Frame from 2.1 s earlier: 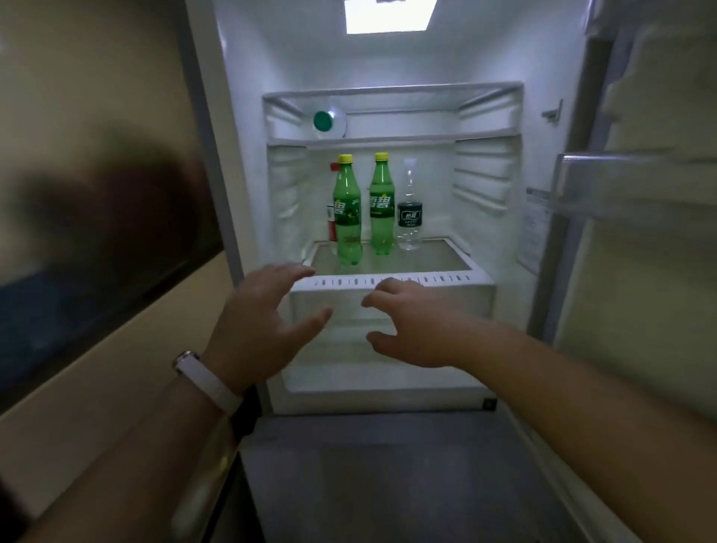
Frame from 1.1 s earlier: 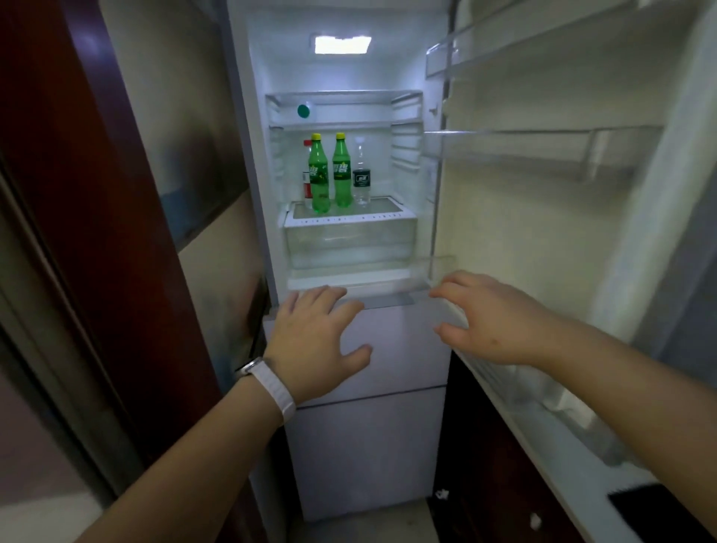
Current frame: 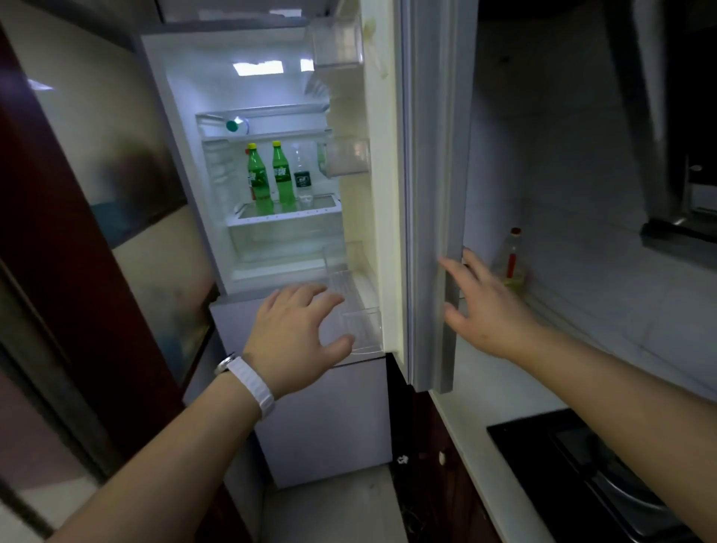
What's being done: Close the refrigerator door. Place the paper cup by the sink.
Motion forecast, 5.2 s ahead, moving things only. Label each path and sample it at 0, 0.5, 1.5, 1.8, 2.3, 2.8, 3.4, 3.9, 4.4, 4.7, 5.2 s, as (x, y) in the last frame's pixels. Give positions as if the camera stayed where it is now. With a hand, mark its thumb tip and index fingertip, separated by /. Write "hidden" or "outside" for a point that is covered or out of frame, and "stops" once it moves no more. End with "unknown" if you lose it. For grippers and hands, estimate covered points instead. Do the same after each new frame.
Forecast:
upper refrigerator door: (401, 190) (279, 193) (235, 170) (254, 169) (261, 169) (265, 165) (264, 157) (259, 164) stops
left hand: (351, 335)/(339, 299) (243, 335)/(242, 306) (170, 308)/(167, 276) (187, 288)/(179, 262) (224, 270)/(215, 250) (238, 247)/(231, 232) (243, 237)/(237, 225) (282, 236)/(277, 222) (321, 249)/(328, 233) (347, 272)/(365, 254) (457, 389)/(503, 358)
right hand: (444, 303)/(441, 253) (330, 296)/(334, 239) (238, 272)/(224, 231) (257, 248)/(244, 214) (264, 242)/(248, 214) (261, 236)/(247, 213) (255, 229)/(246, 208) (307, 229)/(302, 208) (344, 252)/(351, 229) (364, 289)/(383, 264) (481, 435)/(534, 388)

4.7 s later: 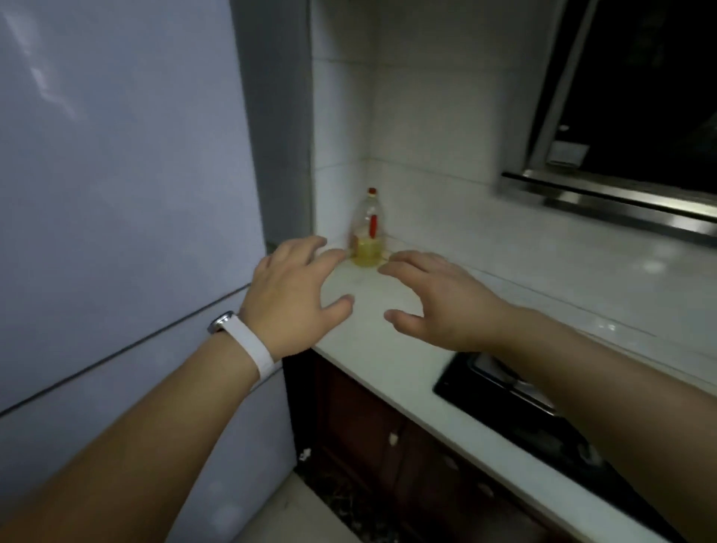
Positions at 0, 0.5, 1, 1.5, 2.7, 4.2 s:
left hand: (352, 297)/(343, 256) (683, 413)/(656, 348) unknown
right hand: (385, 313)/(380, 266) outside unknown

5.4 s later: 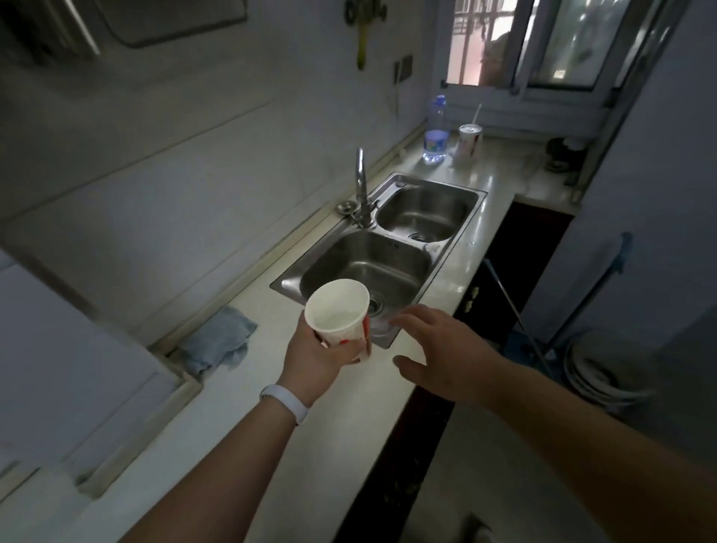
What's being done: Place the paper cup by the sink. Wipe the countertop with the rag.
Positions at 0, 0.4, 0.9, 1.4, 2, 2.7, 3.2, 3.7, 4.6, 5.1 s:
white paper cup with red markings: (341, 318) (464, 264) (519, 217) (495, 184) (473, 130) (464, 136) (463, 139) (462, 147) stops
left hand: (367, 342)/(334, 297) (484, 293)/(470, 249) (545, 239)/(514, 204) (511, 202)/(489, 179) (488, 141)/(469, 124) (474, 146)/(458, 136) (476, 146)/(457, 139) (473, 155)/(453, 151) (436, 140)/(413, 129) (407, 195)/(373, 182)
right hand: (391, 358)/(384, 315) (538, 289)/(528, 254) (595, 246)/(585, 215) (551, 193)/(544, 174) (514, 134)/(508, 126) (489, 140)/(482, 132) (484, 152)/(478, 148) (483, 153)/(477, 148) (447, 129)/(430, 120) (418, 167)/(393, 155)

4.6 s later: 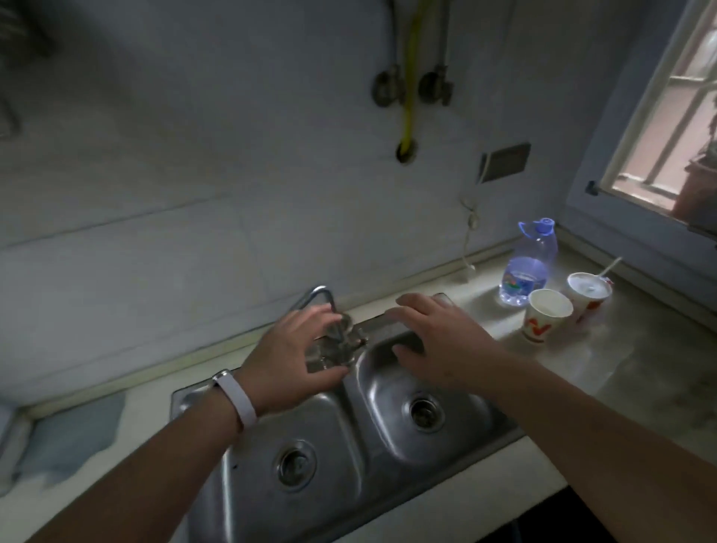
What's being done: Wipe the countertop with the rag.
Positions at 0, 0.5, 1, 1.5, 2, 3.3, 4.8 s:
gray-blue rag: (73, 437) (73, 437) (73, 437) (73, 437) (73, 437) (71, 438) outside
left hand: (348, 371)/(343, 320) (161, 494)/(151, 422) outside outside outside (29, 468)/(52, 454) outside
right hand: (397, 350)/(387, 313) (206, 452)/(195, 396) outside/(93, 492) outside outside (45, 491)/(67, 460) outside

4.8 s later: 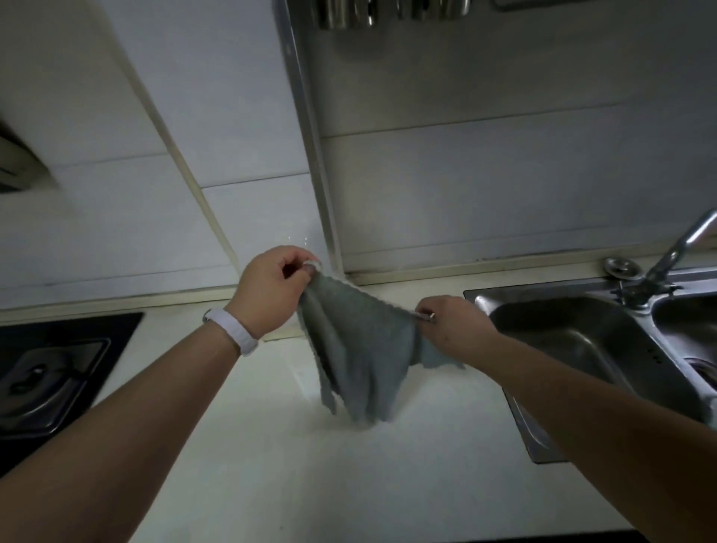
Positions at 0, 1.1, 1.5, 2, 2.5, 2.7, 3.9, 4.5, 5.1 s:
gray-blue rag: (364, 347) (302, 294) (298, 352) (315, 407) (314, 408) (317, 408) (237, 394) (209, 412) (291, 450)
left hand: (309, 262)/(319, 264) (219, 268)/(222, 268) (229, 357)/(230, 363) (239, 494)/(246, 499) (277, 451)/(275, 422) (303, 415)/(298, 384) (228, 382)/(221, 362) (195, 407)/(183, 388) (283, 450)/(266, 426)
right hand: (421, 316)/(420, 323) (379, 268)/(364, 269) (356, 355)/(358, 357) (377, 464)/(364, 460) (329, 446)/(340, 412) (316, 414)/(331, 381) (229, 379)/(249, 350) (200, 402)/(215, 372) (290, 446)/(294, 415)

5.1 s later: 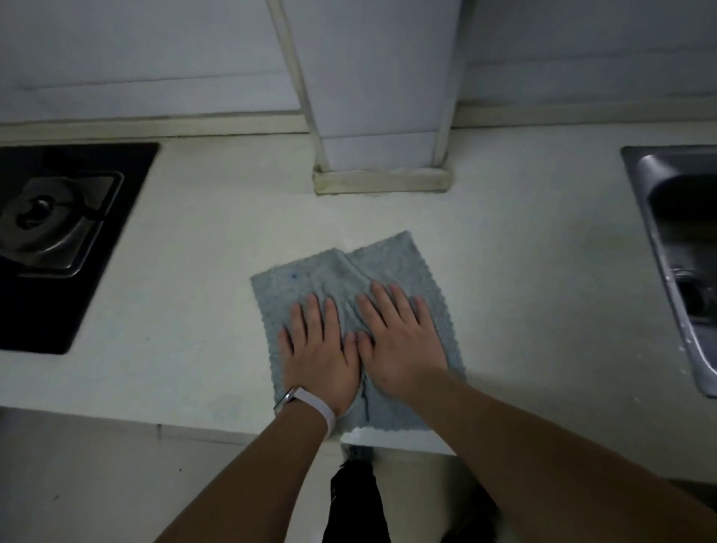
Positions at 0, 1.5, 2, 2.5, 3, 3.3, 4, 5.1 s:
gray-blue rag: (356, 330) (580, 246) (546, 228) (431, 253) (348, 275) (351, 302) (360, 335) (361, 350)
left hand: (348, 330)/(324, 299) (579, 220)/(565, 188) (543, 205)/(533, 177) (414, 239)/(405, 213) (332, 264)/(322, 234) (336, 301)/(317, 269) (312, 274)/(315, 250) (291, 322)/(275, 316)
right hand: (360, 328)/(362, 291) (598, 219)/(608, 193) (558, 205)/(575, 180) (425, 234)/(440, 205) (341, 259)/(354, 227) (348, 298)/(362, 261) (396, 253)/(392, 229) (441, 277)/(436, 276)

